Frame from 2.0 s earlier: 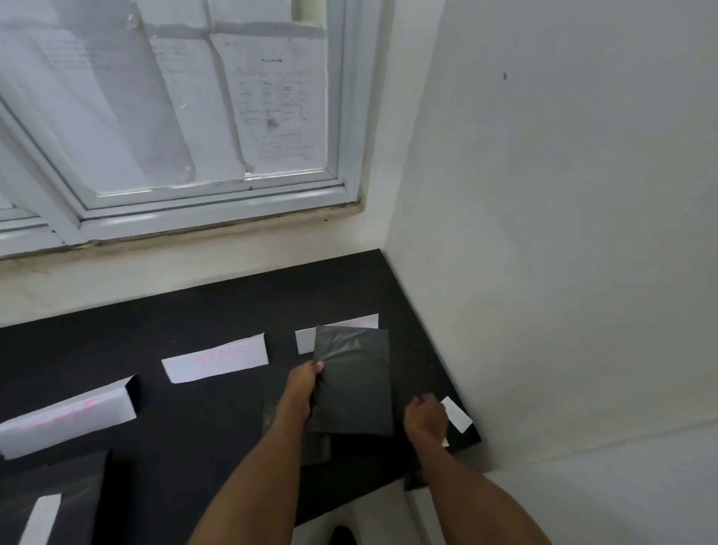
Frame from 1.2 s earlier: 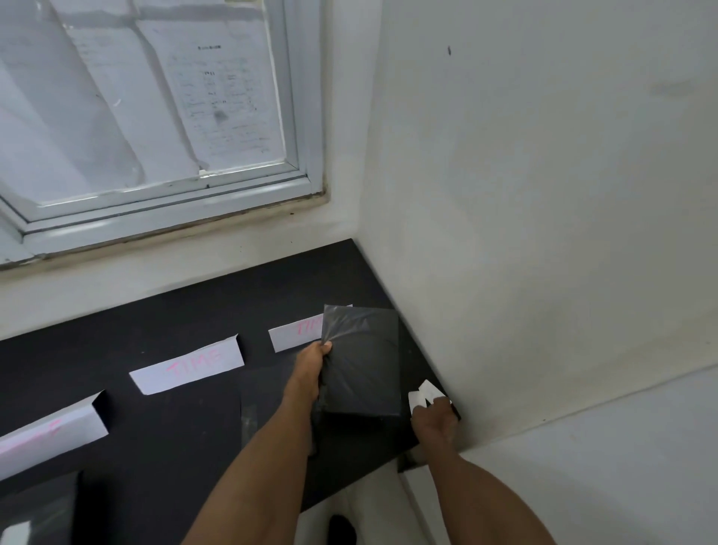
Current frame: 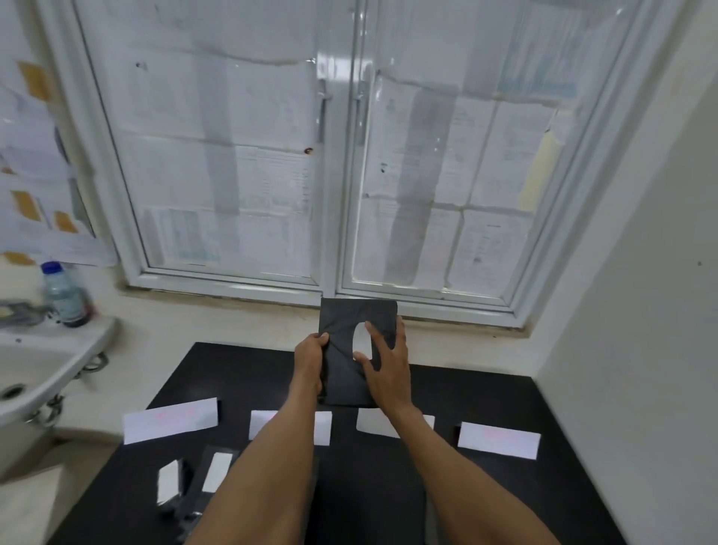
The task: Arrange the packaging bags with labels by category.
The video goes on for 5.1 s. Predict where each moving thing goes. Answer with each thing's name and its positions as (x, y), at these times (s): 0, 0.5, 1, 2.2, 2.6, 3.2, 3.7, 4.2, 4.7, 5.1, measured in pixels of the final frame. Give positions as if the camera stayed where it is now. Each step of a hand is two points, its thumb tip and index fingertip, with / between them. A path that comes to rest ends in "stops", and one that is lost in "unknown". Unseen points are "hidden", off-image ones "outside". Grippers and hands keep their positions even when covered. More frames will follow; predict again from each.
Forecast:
flat black packaging bag: (357, 352) (330, 351) (322, 355) (275, 503) (283, 481) stops
flat black packaging bag: (455, 495) (455, 495) (455, 495) (455, 495) (455, 495) (455, 495) (462, 497) (497, 489) (557, 485) (550, 481)
white sticker label: (362, 342) (327, 341) (316, 345) (272, 486) (278, 484) stops
left hand: (326, 339)/(338, 341) (295, 339)/(307, 339) (286, 345)/(297, 346) (251, 489)/(249, 451) (264, 466)/(270, 463) (386, 471)/(381, 455) (451, 500)/(457, 500) (496, 485)/(496, 485) (547, 475)/(544, 479) (543, 470)/(537, 473)
right hand: (355, 353)/(367, 323) (322, 348)/(329, 325) (314, 354)/(307, 326) (262, 506)/(300, 456) (294, 490)/(311, 452) (434, 491)/(451, 470) (490, 509)/(503, 499) (520, 491)/(518, 501) outside outside

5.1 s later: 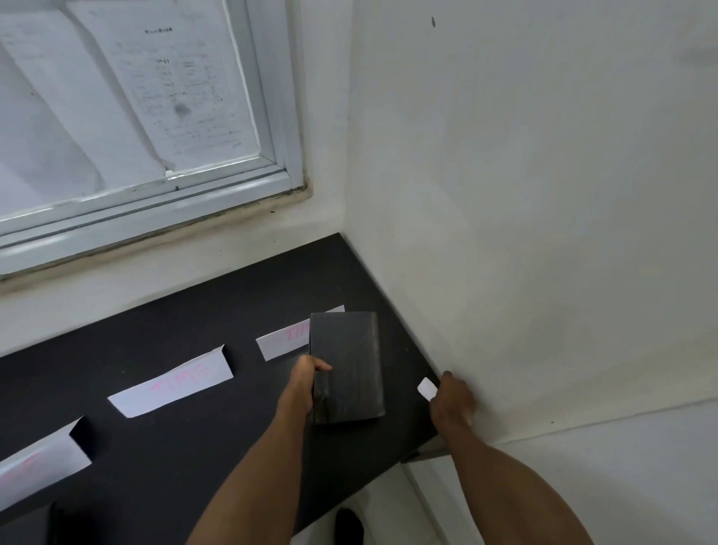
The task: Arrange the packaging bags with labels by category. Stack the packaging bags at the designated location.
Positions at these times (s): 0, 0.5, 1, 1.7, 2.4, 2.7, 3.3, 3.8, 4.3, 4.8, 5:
flat black packaging bag: (347, 366) (262, 354) (47, 412) outside outside outside outside outside outside outside outside
white sticker label: (427, 389) (273, 327) (34, 394) outside outside outside outside outside outside outside outside
left hand: (329, 372)/(333, 365) (230, 325)/(257, 345) (40, 420)/(44, 405) outside outside outside outside outside outside outside outside
right hand: (439, 394)/(444, 386) (280, 338)/(289, 322) (41, 407)/(59, 385) outside outside outside outside outside outside outside outside

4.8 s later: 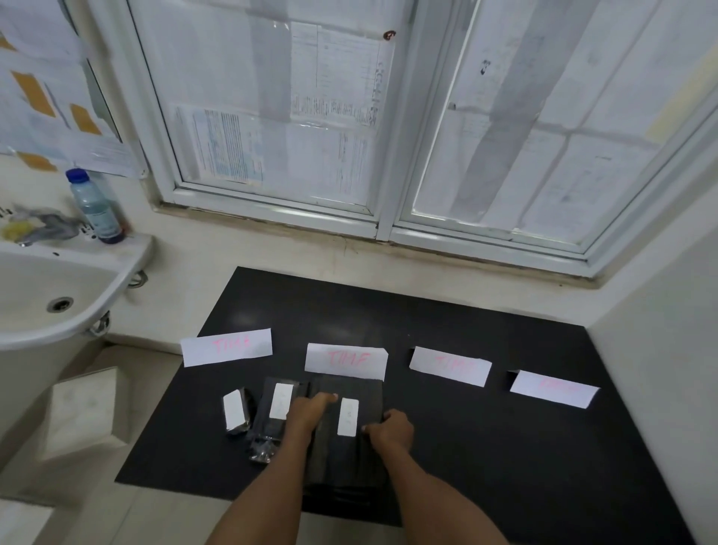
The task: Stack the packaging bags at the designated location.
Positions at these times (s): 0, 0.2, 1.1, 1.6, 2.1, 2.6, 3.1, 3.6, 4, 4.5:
flat black packaging bag: (349, 424) (349, 424) (349, 424) (349, 424) (349, 424) (349, 424) (340, 438) (340, 437) (344, 439) (377, 383)
flat black packaging bag: (346, 433) (354, 405) (249, 293) (261, 293) stops
white sticker label: (346, 420) (346, 420) (346, 420) (346, 420) (346, 420) (346, 420) (342, 424) (342, 424) (344, 426) (374, 369)
white sticker label: (348, 417) (355, 390) (241, 292) (256, 293) stops
left hand: (338, 400)/(325, 408) (349, 386)/(340, 384) (212, 303)/(211, 306) (228, 288)/(233, 297) (232, 301)/(229, 296) (284, 383)/(285, 368) (323, 417)/(318, 408) (324, 425)/(325, 425) (336, 405)/(326, 398) (341, 362)/(341, 358)
right hand: (363, 429)/(376, 422) (373, 389)/(378, 386) (285, 287)/(283, 279) (288, 294)/(290, 284) (296, 311)/(301, 301) (361, 386)/(363, 372) (358, 440)/(371, 432) (355, 449)/(377, 433) (361, 442)/(373, 445) (401, 384)/(426, 382)

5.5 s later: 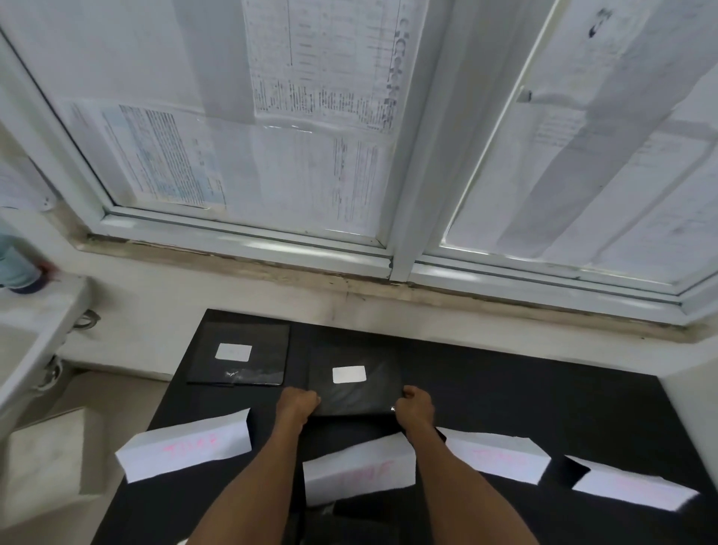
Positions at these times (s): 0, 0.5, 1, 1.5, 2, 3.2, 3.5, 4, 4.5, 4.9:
flat black packaging bag: (350, 530) (350, 530) outside outside outside (482, 390) (480, 387) stops
left hand: (315, 402)/(312, 404) (328, 415)/(316, 402) outside outside outside (480, 401)/(477, 399) (482, 378)/(473, 386) (475, 400)/(463, 392) outside/(344, 525) outside
right hand: (403, 407)/(404, 390) (405, 426)/(409, 407) outside outside outside (539, 420)/(543, 421) (537, 410)/(534, 411) (541, 402)/(538, 401) outside outside

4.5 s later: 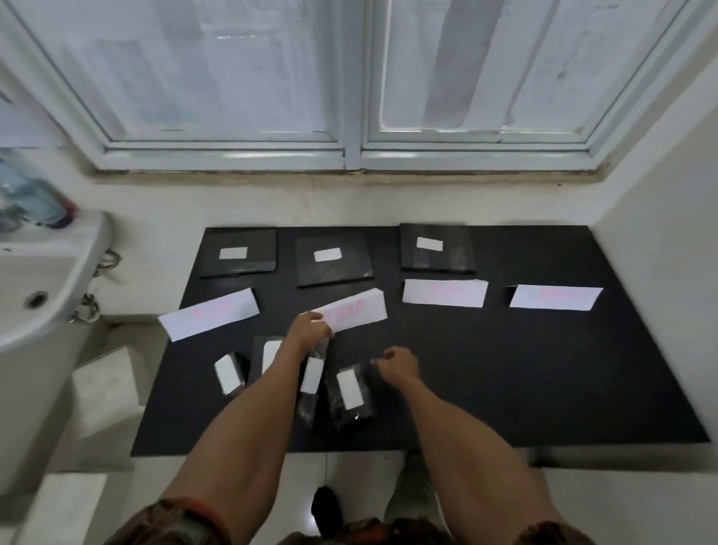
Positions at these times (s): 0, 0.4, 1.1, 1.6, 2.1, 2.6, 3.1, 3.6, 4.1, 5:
small boxy black package: (350, 394) (351, 393) (352, 409) (426, 320) (536, 252) (538, 250) stops
small black labeled package: (268, 358) (268, 358) (268, 358) (268, 358) (268, 358) (268, 358) (268, 358) (268, 358) (275, 363) (290, 335)
left hand: (329, 337)/(324, 323) (315, 387)/(319, 377) (345, 399)/(351, 383) (420, 327)/(407, 317) (551, 245)/(530, 237) (543, 241)/(533, 237) (541, 235)/(526, 233) (430, 243)/(420, 239) (243, 359)/(238, 367) (272, 334)/(256, 334)
right hand: (372, 362)/(382, 359) (343, 405)/(367, 402) (346, 389)/(360, 404) (441, 314)/(435, 328) (580, 227)/(559, 256) (570, 232)/(562, 245) (567, 225)/(563, 238) (452, 237)/(453, 245) (279, 340)/(277, 329) (295, 307)/(296, 325)

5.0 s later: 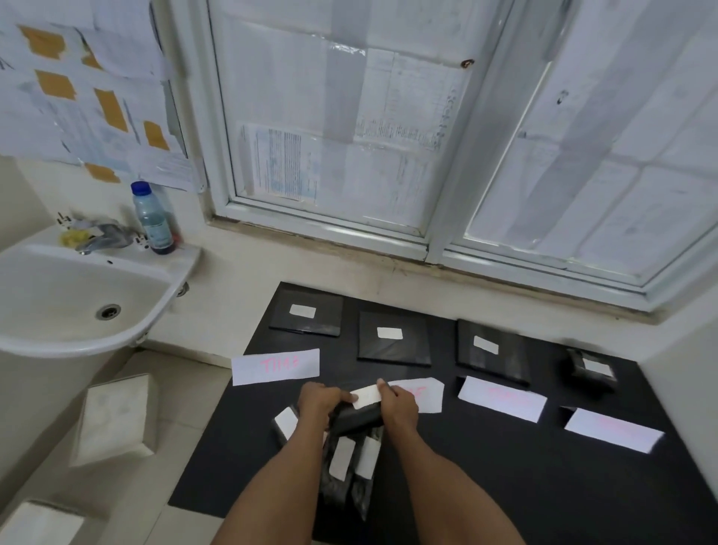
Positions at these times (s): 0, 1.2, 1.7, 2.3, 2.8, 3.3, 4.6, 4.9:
small black labeled package: (361, 407) (401, 332) stops
small crinkled black package: (340, 464) (340, 464) (340, 464) (341, 460) (342, 409) (365, 356) (306, 323) (306, 316)
left hand: (360, 403)/(337, 398) (385, 324)/(392, 324) (356, 336)/(358, 331) (340, 460)/(327, 448) (342, 441)/(346, 425) (357, 354)/(349, 352) (289, 313)/(286, 316) (291, 304)/(287, 308)
right hand: (381, 381)/(376, 399) (426, 330)/(420, 331) (407, 331)/(406, 329) (363, 448)/(364, 435) (352, 429)/(363, 423) (383, 373)/(397, 358) (324, 321)/(327, 321) (323, 313)/(329, 310)

